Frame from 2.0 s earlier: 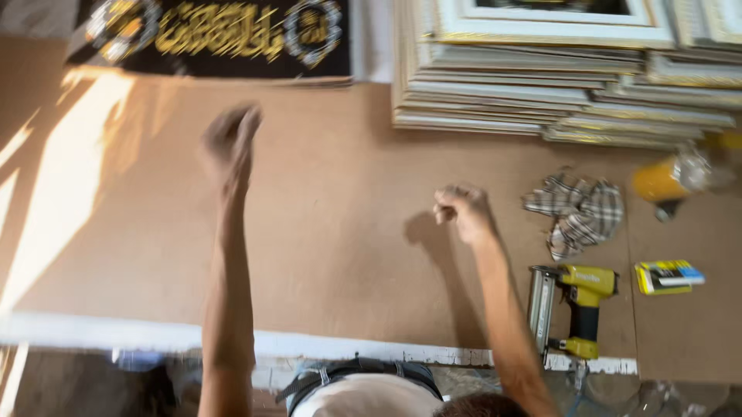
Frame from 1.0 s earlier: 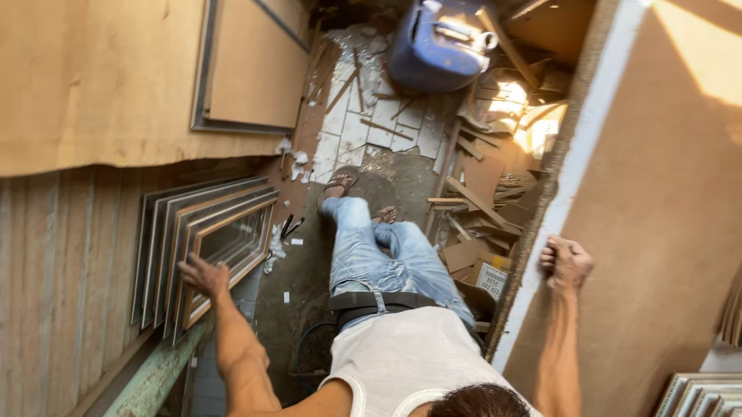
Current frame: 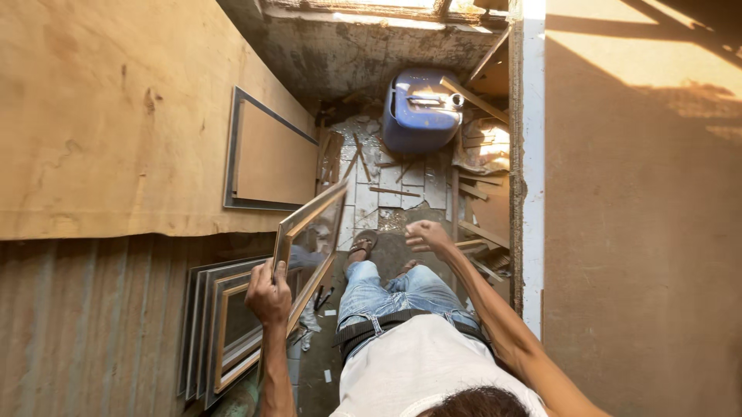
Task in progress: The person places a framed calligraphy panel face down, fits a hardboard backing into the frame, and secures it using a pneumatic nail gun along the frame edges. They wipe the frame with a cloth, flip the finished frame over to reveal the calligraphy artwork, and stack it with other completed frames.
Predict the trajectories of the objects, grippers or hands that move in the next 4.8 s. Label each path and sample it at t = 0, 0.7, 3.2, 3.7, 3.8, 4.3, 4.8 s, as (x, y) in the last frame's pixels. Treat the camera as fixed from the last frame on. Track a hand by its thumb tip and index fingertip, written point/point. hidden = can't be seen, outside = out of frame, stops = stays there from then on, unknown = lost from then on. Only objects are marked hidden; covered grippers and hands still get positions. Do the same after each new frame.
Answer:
dark-bordered glazed picture frame: (311, 249) (356, 71) (636, 329) stops
plaid cloth: hidden hidden (619, 337) (588, 295) (593, 327) (567, 340) (607, 414)
left hand: (282, 264)/(272, 259) (99, 172)/(130, 155) unknown
right hand: (404, 221)/(403, 223) (682, 152)/(631, 111) (580, 320)/(615, 333) (555, 281)/(592, 294) (560, 308)/(598, 322) (547, 312)/(545, 343) (582, 403)/outside

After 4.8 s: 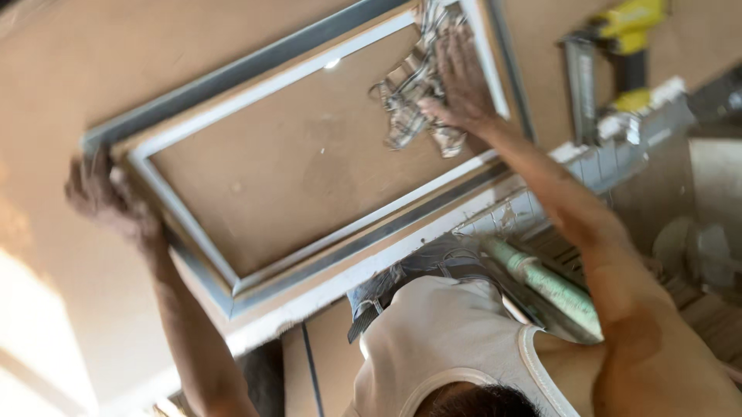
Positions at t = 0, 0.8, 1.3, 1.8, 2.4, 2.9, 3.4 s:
plaid cloth: (420, 87) (397, 155) (283, 157) (236, 225) outside outside outside
left hand: (116, 172)/(102, 147) (105, 162)/(98, 132) unknown
right hand: (418, 108)/(438, 45) (389, 169)/(401, 118) (283, 166)/(256, 105) (240, 246)/(209, 190) (514, 4)/outside outside outside

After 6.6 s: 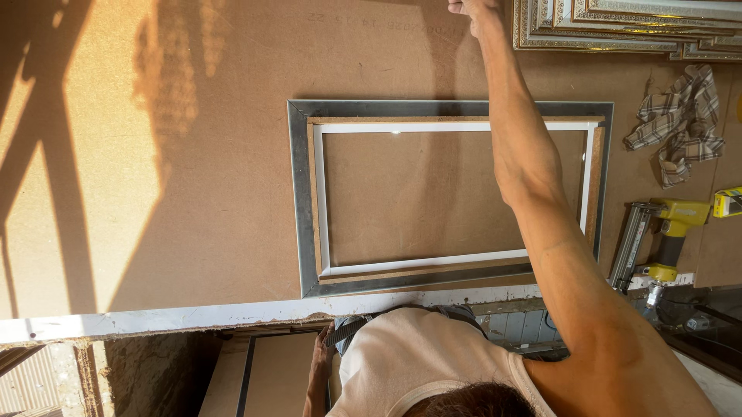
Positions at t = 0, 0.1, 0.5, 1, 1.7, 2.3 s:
hardboard calligraphy panel: hidden hidden hidden outside (393, 183) (410, 188)
left hand: (335, 324)/(336, 303) (335, 324)/(335, 304) (333, 323)/(335, 305) (267, 324)/(276, 311) (226, 152)/(205, 137) (236, 195)/(238, 190)

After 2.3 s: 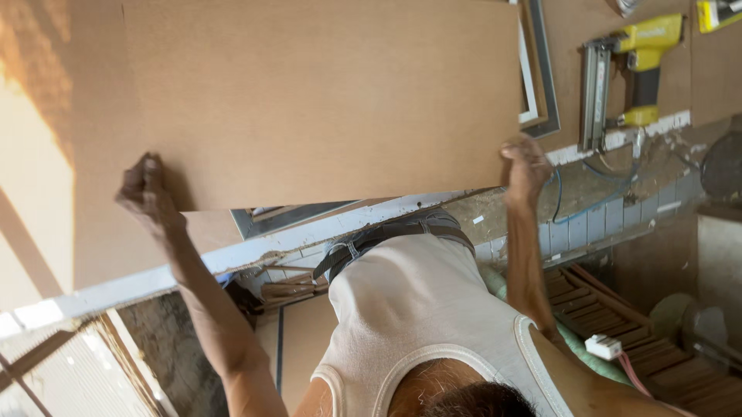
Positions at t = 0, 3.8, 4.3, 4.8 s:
hardboard calligraphy panel: (325, 98) (397, 92) (397, 89) (371, 98)
right hand: (505, 149)/(515, 133) (546, 79)/(543, 65) (544, 84)/(545, 70) (539, 99)/(547, 69)

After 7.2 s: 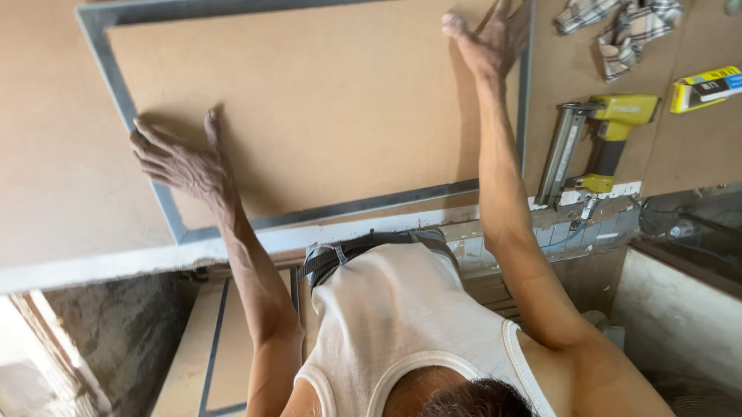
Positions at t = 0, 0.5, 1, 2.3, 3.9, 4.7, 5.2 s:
hardboard calligraphy panel: (325, 110) (324, 128) stops
yellow pneumatic nail gun: (601, 141) (601, 141) (601, 141) (601, 141) (561, 196) (575, 177) (574, 94)
left hand: (220, 100)/(134, 107) (350, 185)/(315, 133) (376, 215)/(359, 148) (467, 46)/outside unknown

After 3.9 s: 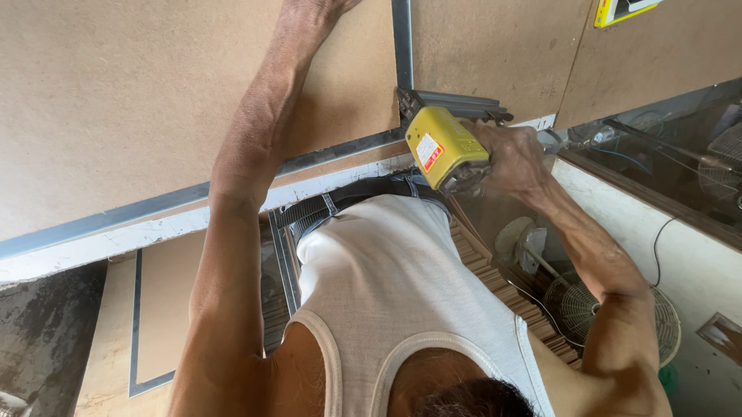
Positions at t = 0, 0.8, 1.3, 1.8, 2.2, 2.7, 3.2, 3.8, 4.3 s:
yellow pneumatic nail gun: (454, 141) (468, 118) (460, 3) (467, 2) (471, 60) outside outside outside outside
right hand: (462, 160)/(464, 120) (471, 141)/(482, 107) (462, 36)/(485, 3) (474, 40)/outside (465, 108)/(463, 78) (427, 13)/outside outside outside outside

